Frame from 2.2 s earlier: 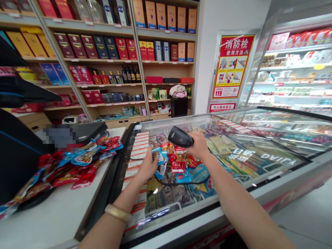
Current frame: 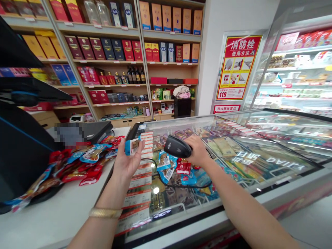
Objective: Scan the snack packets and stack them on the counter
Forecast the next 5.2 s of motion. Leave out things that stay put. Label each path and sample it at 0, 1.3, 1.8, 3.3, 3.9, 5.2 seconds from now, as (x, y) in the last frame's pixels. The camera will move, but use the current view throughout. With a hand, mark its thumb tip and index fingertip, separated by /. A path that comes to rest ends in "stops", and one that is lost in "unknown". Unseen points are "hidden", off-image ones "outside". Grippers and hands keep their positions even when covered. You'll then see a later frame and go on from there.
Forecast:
black handheld barcode scanner: (177, 147) (169, 157) (188, 135) (183, 139) (172, 150) (191, 133)
blue snack packet: (133, 146) (144, 145) (167, 155) (160, 157) (160, 157) hidden
blue snack packet: hidden hidden hidden (127, 135) (149, 139) (161, 156)
red snack packet: (112, 140) (112, 140) (112, 140) (112, 140) (112, 140) (120, 140)
left hand: (125, 139)/(133, 135) (139, 139)/(142, 133) (175, 165)/(171, 152) (133, 142)/(124, 136) (150, 147)/(143, 136) (122, 147)/(120, 140)
right hand: (179, 154)/(180, 148) (176, 159)/(173, 154) (189, 142)/(190, 137) (185, 145)/(185, 141) (177, 157)/(174, 149) (192, 140)/(193, 134)

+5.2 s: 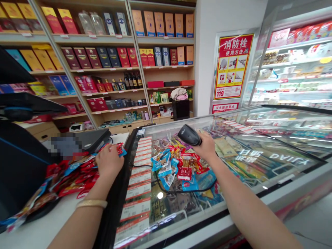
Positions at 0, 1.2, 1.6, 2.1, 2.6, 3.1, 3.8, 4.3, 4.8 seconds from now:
black handheld barcode scanner: (189, 136) (172, 154) (172, 154) (182, 138) (186, 142) (186, 140) (177, 151) (182, 145) (183, 145)
red snack packet: (117, 149) (138, 150) (142, 151) (151, 156) (151, 156) (151, 156) (151, 156) (151, 156) hidden
red snack packet: hidden hidden hidden hidden (116, 146) (126, 145) (143, 143) (150, 157) (153, 160)
left hand: (121, 154)/(118, 148) (127, 146)/(125, 147) (131, 147)/(129, 148) (141, 146)/(140, 144) (121, 149)/(117, 153) unknown
right hand: (190, 142)/(191, 137) (176, 161)/(175, 155) (176, 162)/(175, 156) (185, 144)/(185, 139) (188, 148)/(188, 142) (188, 147)/(187, 141) (181, 156)/(179, 149) (184, 151)/(183, 144) (185, 150)/(184, 145)

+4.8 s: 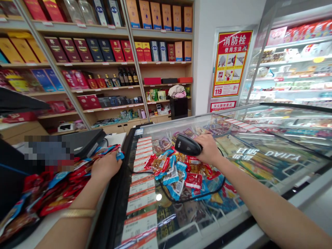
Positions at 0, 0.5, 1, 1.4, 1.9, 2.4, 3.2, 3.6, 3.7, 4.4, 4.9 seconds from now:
black handheld barcode scanner: (188, 146) (188, 146) (187, 146) (183, 155) (178, 169) (184, 155) (187, 149) (188, 147) (187, 148) (182, 156) (185, 151)
blue snack packet: (118, 156) (118, 157) (121, 144) (140, 158) (143, 165) (159, 155) (163, 157) (163, 157) (163, 157) hidden hidden
red snack packet: hidden hidden hidden hidden hidden (116, 151) (117, 150) (119, 143) (122, 144) (142, 146) (154, 157)
left hand: (118, 159)/(116, 156) (114, 162)/(120, 154) (110, 144)/(113, 144) (136, 147)/(136, 146) (142, 151)/(143, 151) (151, 152)/(152, 148) (122, 157)/(123, 154) (115, 141)/(112, 135) (120, 142)/(115, 136) (144, 148)/(130, 148) (153, 155)/(150, 152)
right hand: (191, 152)/(190, 145) (191, 152)/(189, 145) (191, 152)/(189, 146) (189, 159)/(184, 152) (186, 171)/(181, 164) (189, 160)/(184, 152) (190, 155)/(188, 148) (190, 153)/(189, 146) (190, 153)/(188, 146) (186, 161)/(183, 153) (187, 158)/(186, 149)

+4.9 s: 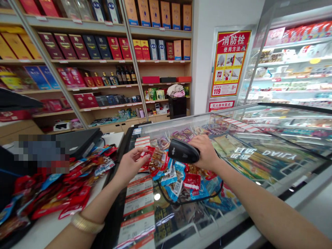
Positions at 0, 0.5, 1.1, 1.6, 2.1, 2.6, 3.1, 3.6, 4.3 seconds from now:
black handheld barcode scanner: (184, 151) (185, 149) (184, 151) (183, 151) (181, 154) (179, 159) (183, 154) stops
blue snack packet: hidden hidden (98, 149) (93, 140) (131, 146) (139, 148) (152, 173) (146, 195) (146, 195)
left hand: (151, 155)/(148, 152) (113, 153)/(110, 155) (112, 155)/(107, 160) (99, 146)/(98, 141) (132, 147)/(127, 135) (140, 150)/(136, 137) (151, 158)/(154, 150) (121, 154)/(120, 146) (121, 151)/(120, 149)
right hand: (185, 158)/(184, 149) (187, 155)/(186, 149) (185, 157)/(185, 149) (185, 157)/(185, 149) (185, 160)/(182, 152) (183, 165)/(180, 156) (186, 158)/(184, 151) stops

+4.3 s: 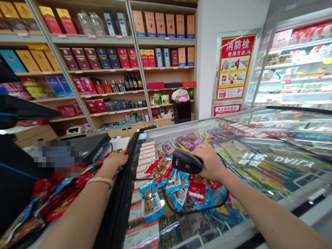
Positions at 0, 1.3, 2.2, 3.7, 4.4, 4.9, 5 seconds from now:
black handheld barcode scanner: (187, 161) (188, 159) (187, 161) (188, 159) (186, 158) (189, 154) (190, 154)
red snack packet: (120, 153) (146, 157) (150, 162) (157, 170) hidden hidden hidden
clear silver-edged snack packet: (111, 172) (111, 172) (111, 172) (124, 145) (152, 155) (159, 156) (163, 158)
left hand: (127, 155)/(126, 153) (147, 156)/(147, 149) (159, 163)/(155, 155) (113, 150)/(118, 145) (147, 153)/(148, 152) (156, 161)/(157, 155) (163, 170)/(163, 159)
right hand: (191, 166)/(188, 159) (190, 165)/(188, 157) (190, 165)/(189, 160) (191, 163)/(190, 158) (190, 164)/(188, 156) (190, 161)/(190, 153) (191, 161)/(191, 153)

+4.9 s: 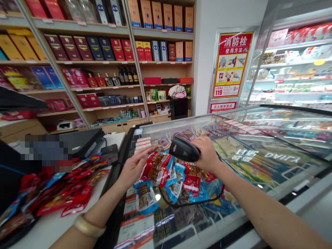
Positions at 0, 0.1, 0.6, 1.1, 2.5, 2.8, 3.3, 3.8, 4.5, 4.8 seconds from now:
black handheld barcode scanner: (185, 149) (185, 149) (188, 148) (187, 148) (181, 156) (187, 147) (187, 148) (188, 146) (184, 149) (181, 153)
blue snack packet: hidden hidden hidden (77, 154) (146, 159) (163, 162) (155, 167) stops
red snack packet: hidden hidden hidden hidden hidden (90, 164) (94, 162) (87, 144) (137, 151) (139, 151)
left hand: (151, 156)/(153, 151) (158, 165)/(159, 154) (105, 154)/(103, 153) (83, 151)/(84, 156) (146, 150)/(154, 147) (161, 169)/(164, 152) (96, 162)/(92, 162) (82, 145)/(88, 144) (146, 153)/(138, 151) (148, 153)/(142, 152)
right hand: (186, 156)/(186, 148) (187, 155)/(186, 148) (192, 154)/(189, 147) (190, 153)/(188, 147) (185, 162)/(182, 154) (189, 153)/(188, 146) (190, 154)/(188, 146) (190, 152)/(189, 147) (181, 159)/(186, 156) (181, 162)/(186, 160)

